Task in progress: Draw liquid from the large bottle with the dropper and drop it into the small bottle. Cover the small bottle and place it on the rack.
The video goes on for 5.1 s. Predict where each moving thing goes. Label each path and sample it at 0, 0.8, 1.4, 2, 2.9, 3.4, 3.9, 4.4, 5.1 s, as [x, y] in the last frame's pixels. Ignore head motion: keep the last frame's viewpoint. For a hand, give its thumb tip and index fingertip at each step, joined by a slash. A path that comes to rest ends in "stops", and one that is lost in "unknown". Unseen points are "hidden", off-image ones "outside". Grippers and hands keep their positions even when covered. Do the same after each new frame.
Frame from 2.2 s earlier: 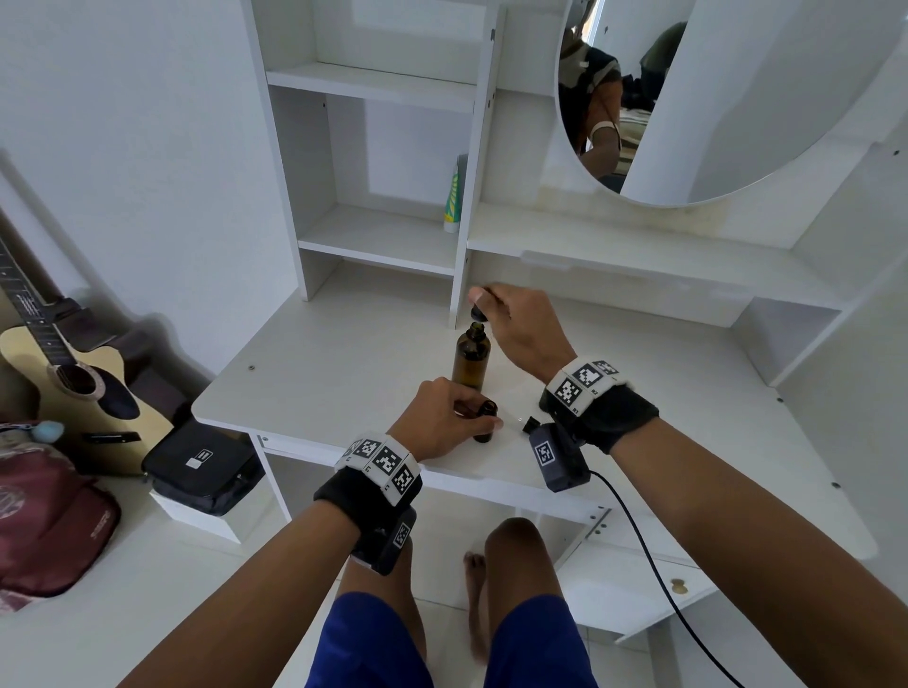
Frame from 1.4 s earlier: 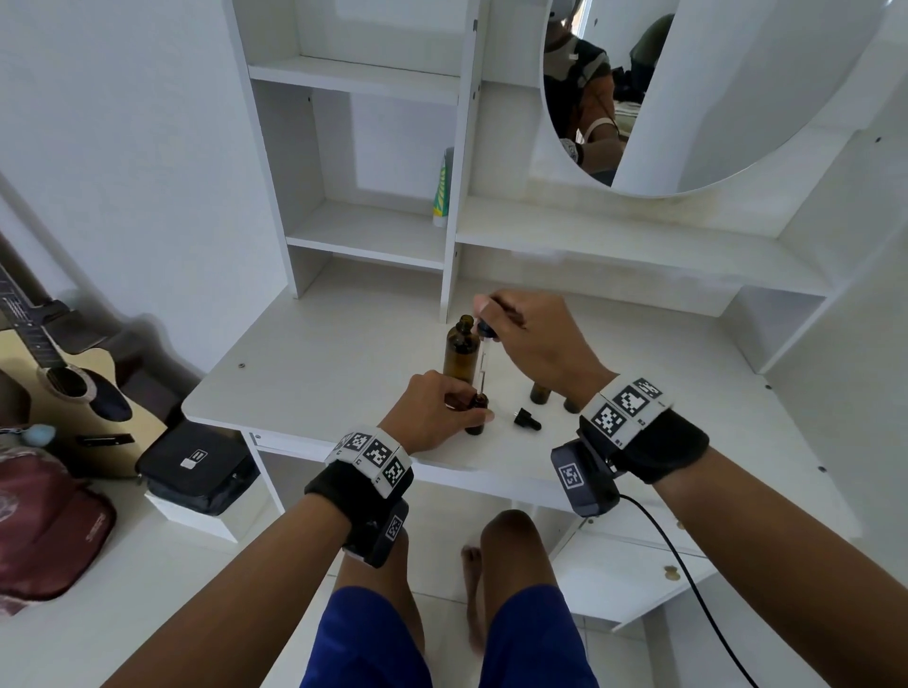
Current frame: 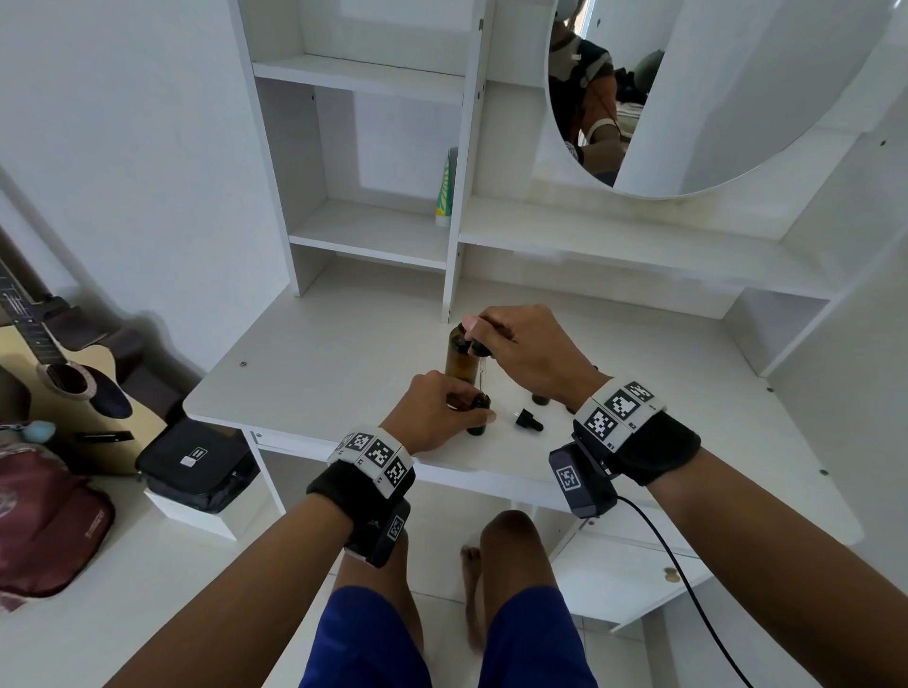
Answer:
large glass dropper with black cap: [480, 348] [491, 260] [470, 319] stops
small black dropper cap: [528, 420] [528, 420] [528, 420] [527, 411] [496, 385] [481, 392] stops
right hand: [469, 316]/[476, 345] [491, 224]/[485, 248] [467, 304]/[478, 333] [515, 421]/[517, 409] [494, 401]/[486, 384] [484, 392]/[491, 390] [483, 388]/[493, 388] [479, 394]/[499, 393] [486, 395]/[491, 399]

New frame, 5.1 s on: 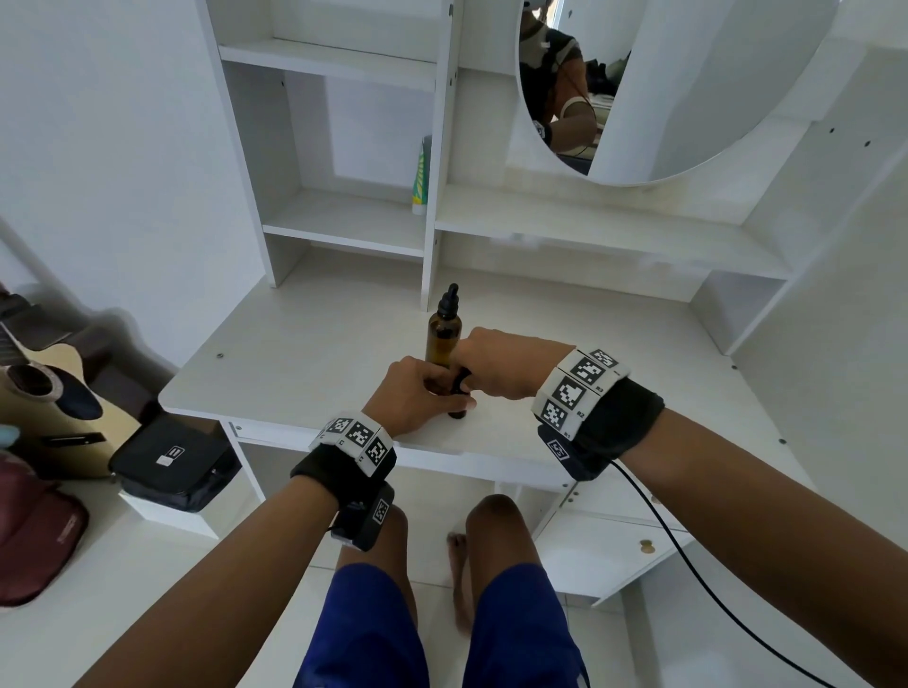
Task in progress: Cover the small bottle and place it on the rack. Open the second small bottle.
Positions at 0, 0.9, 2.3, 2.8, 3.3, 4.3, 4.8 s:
small amber glass bottle: [458, 403] [460, 405] [460, 207] stops
small black dropper cap: [461, 379] [463, 379] [465, 177] [459, 172] stops
small amber glass bottle: [522, 369] [522, 369] [522, 369] [522, 369] [522, 369] [462, 396] [458, 400]
small black dropper cap: [529, 352] [529, 352] [529, 352] [529, 352] [529, 352] [469, 372] [461, 374]
left hand: [471, 402]/[461, 397] [450, 411]/[456, 387] [417, 387]/[405, 346] [417, 386]/[404, 345] [418, 385]/[404, 344] [417, 387]/[404, 346] [460, 416]/[459, 393]
right hand: [466, 378]/[471, 382] [450, 376]/[474, 375] [458, 202]/[465, 180] [455, 215]/[487, 172] [512, 266]/[497, 253] [466, 381]/[454, 368] [449, 385]/[457, 378]

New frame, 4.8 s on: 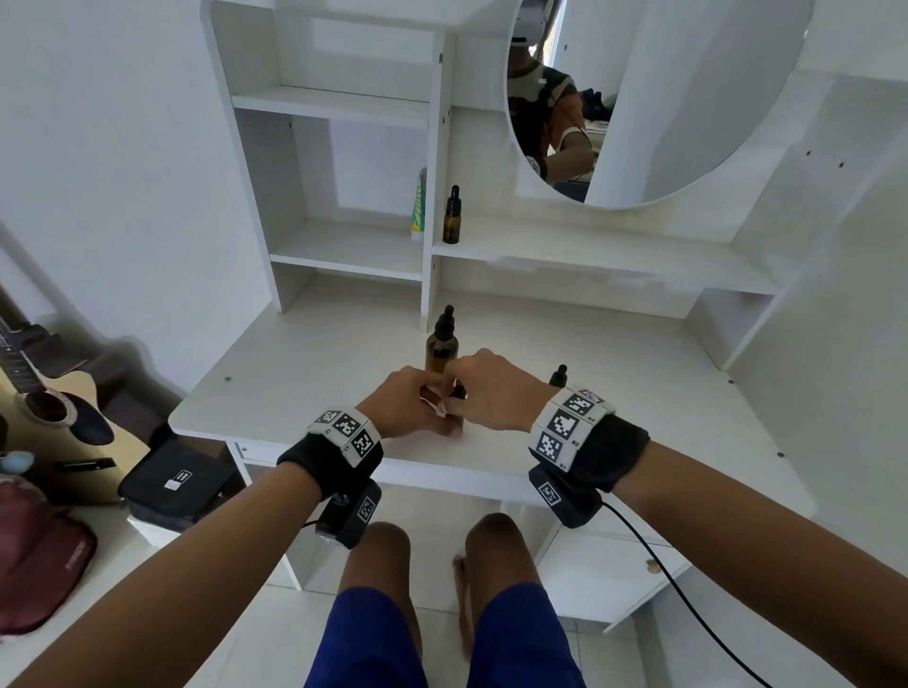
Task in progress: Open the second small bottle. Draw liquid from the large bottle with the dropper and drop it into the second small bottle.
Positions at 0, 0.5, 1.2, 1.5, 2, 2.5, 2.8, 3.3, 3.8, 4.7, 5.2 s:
small black dropper cap: [457, 392] [457, 395] [458, 391] [457, 394] [457, 393] [476, 356] [477, 380] [478, 421] stops
left hand: [457, 434]/[456, 410] [460, 428]/[460, 414] [459, 429]/[457, 414] [460, 428]/[457, 415] [458, 429]/[456, 416] [459, 431]/[460, 410] [458, 431]/[461, 410] [465, 429]/[466, 399] [464, 416]/[460, 404] stops
right hand: [445, 403]/[454, 396] [466, 401]/[454, 406] [446, 400]/[459, 393] [464, 402]/[449, 400] [451, 407]/[454, 395] [471, 368]/[474, 361] [477, 397]/[486, 383] [481, 388]/[483, 370] [435, 308]/[457, 334] [441, 294]/[468, 325] [439, 295]/[466, 324]

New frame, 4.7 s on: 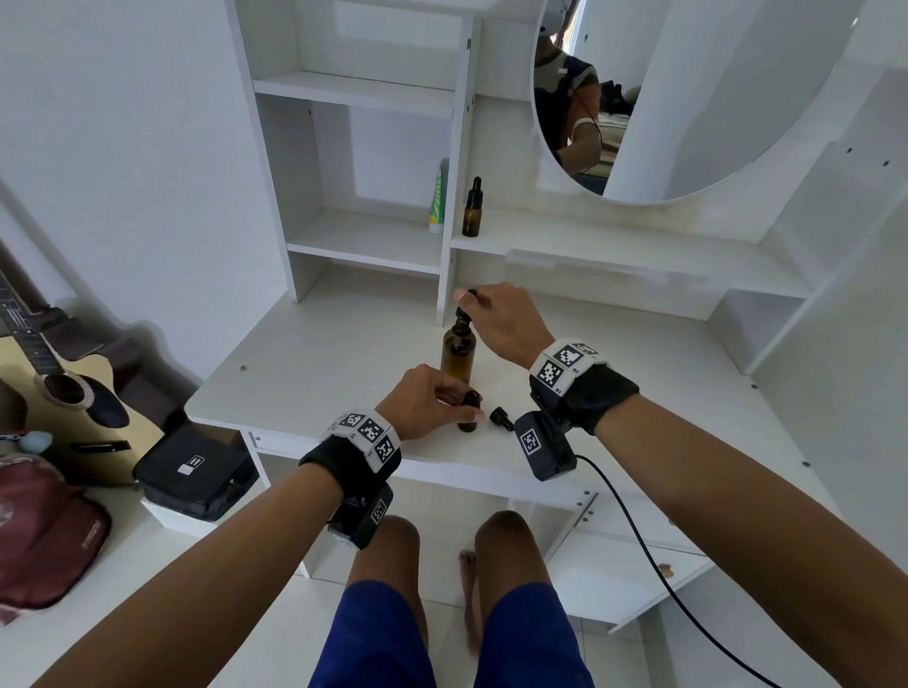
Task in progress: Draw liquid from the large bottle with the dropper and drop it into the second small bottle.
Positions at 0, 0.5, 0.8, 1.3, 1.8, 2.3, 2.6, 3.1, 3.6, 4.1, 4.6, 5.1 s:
large glass dropper with black cap: [464, 312] [464, 312] [464, 312] [463, 314] [462, 315] [461, 317] [461, 315] [461, 317] [461, 317] [492, 263] [484, 337] [482, 343]
right hand: [461, 289]/[488, 321] [459, 289]/[486, 319] [464, 289]/[483, 318] [460, 292]/[483, 320] [459, 292]/[478, 325] [458, 293]/[479, 322] [460, 291]/[482, 318] [459, 291]/[480, 320] [458, 295]/[476, 326] [490, 230]/[485, 260] [480, 309]/[474, 336] [476, 313]/[472, 345]

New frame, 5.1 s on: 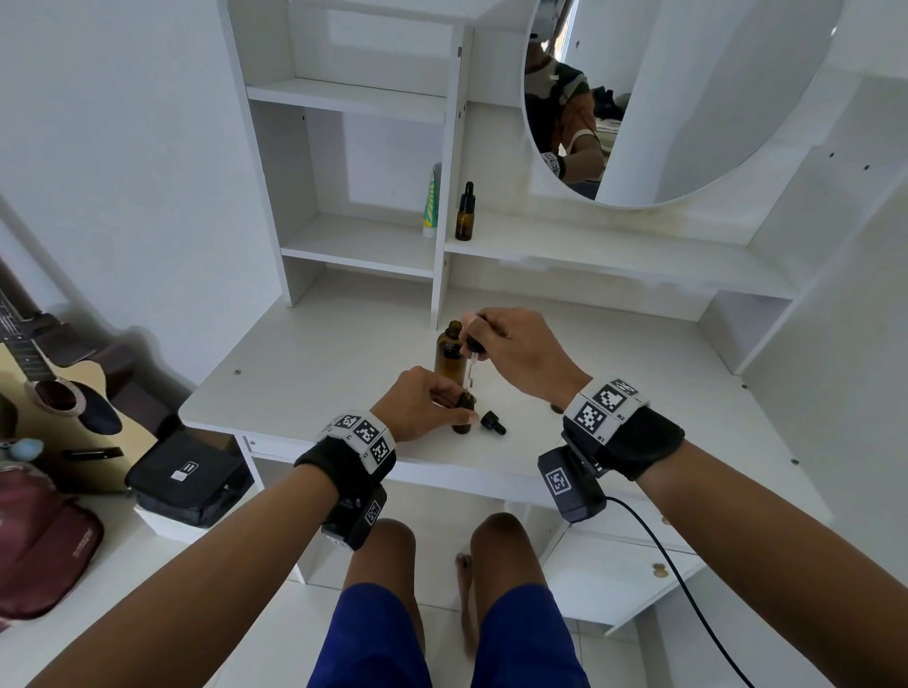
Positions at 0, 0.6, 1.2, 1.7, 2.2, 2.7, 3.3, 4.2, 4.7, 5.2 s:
large glass dropper with black cap: [475, 345] [474, 346] [471, 348] [479, 295] [471, 263] [459, 306] [456, 314] [455, 314] [453, 318] [452, 322]
right hand: [469, 316]/[465, 347] [468, 313]/[462, 348] [459, 316]/[462, 349] [473, 262]/[475, 300] [469, 231]/[465, 263] [454, 279]/[464, 313] [452, 286]/[456, 316] [450, 289]/[463, 321] [449, 292]/[465, 323] [447, 296]/[465, 326]

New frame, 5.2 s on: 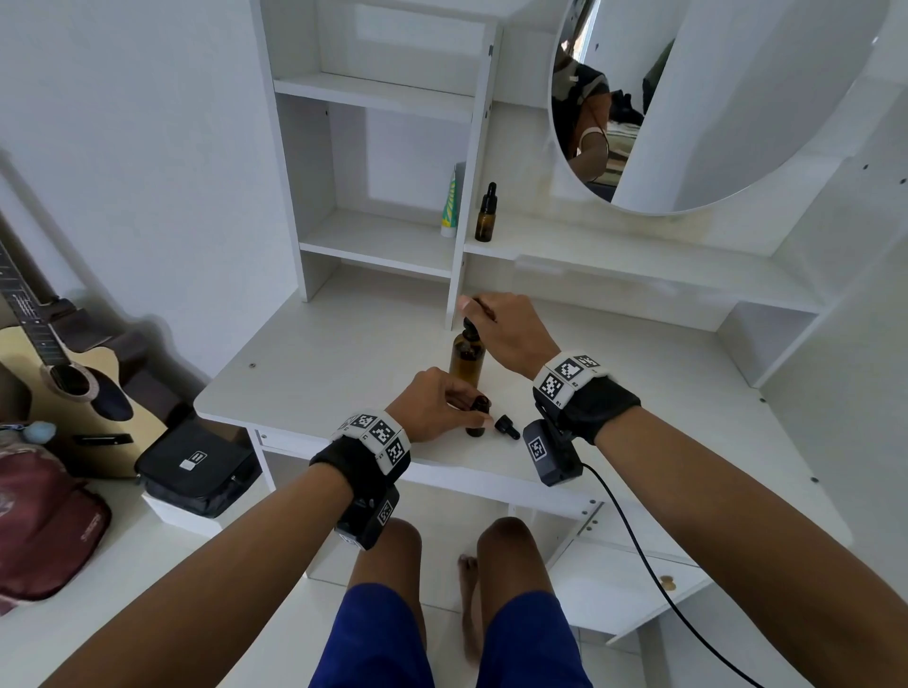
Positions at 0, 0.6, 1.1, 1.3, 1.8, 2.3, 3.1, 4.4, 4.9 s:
large glass dropper with black cap: [471, 323] [471, 326] [471, 327] [470, 327] [473, 309] [497, 292] [488, 352] [497, 319] [495, 271]
right hand: [466, 297]/[484, 328] [464, 300]/[489, 330] [462, 302]/[485, 333] [463, 298]/[484, 330] [466, 286]/[480, 318] [495, 258]/[490, 292] [477, 319]/[478, 352] [493, 286]/[491, 322] [498, 236]/[488, 267]

